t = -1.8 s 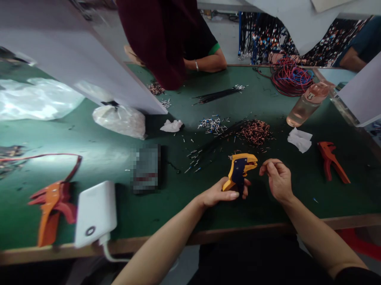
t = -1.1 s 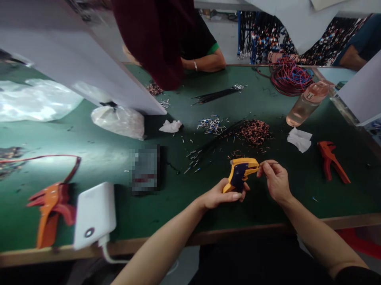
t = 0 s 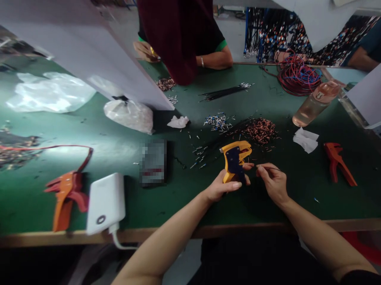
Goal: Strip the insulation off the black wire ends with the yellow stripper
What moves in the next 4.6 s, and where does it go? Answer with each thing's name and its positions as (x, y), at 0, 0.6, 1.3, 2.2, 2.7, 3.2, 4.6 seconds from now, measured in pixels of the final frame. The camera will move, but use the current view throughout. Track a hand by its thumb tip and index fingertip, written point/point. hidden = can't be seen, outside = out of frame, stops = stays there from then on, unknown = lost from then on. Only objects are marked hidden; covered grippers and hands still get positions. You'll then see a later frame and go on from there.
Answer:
yellow and navy wire stripper: (233, 159) (235, 157) (240, 158) (239, 160) (238, 160) (235, 158) (244, 172)
thin black wire with blue tip: (280, 171) (298, 196) (293, 204) (291, 205) (288, 206) (294, 173) (284, 160)
left hand: (239, 186)/(250, 170) (240, 183)/(249, 167) (245, 180)/(252, 170) (245, 180)/(248, 173) (248, 180)/(244, 179) (241, 182)/(247, 175) (249, 193)/(245, 193)
right hand: (258, 167)/(255, 170) (267, 168)/(260, 165) (262, 175)/(254, 174) (262, 176)/(255, 175) (261, 177)/(256, 177) (273, 165)/(269, 164) (273, 158)/(269, 160)

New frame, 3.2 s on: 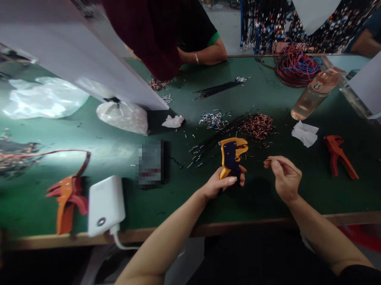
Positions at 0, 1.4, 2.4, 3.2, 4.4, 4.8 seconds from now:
yellow and navy wire stripper: (230, 156) (240, 169) (224, 154) (226, 154) (231, 159) (209, 148)
thin black wire with blue tip: (292, 169) (281, 156) (294, 179) (272, 168) (275, 152) (257, 163)
left hand: (236, 180)/(244, 172) (245, 191)/(242, 191) (231, 178)/(242, 159) (232, 180)/(245, 165) (231, 188)/(245, 175) (218, 165)/(229, 156)
right hand: (270, 161)/(265, 161) (270, 154)/(266, 156) (259, 165)/(254, 165) (255, 165)/(247, 176) (267, 151)/(266, 148) (247, 176)/(241, 160)

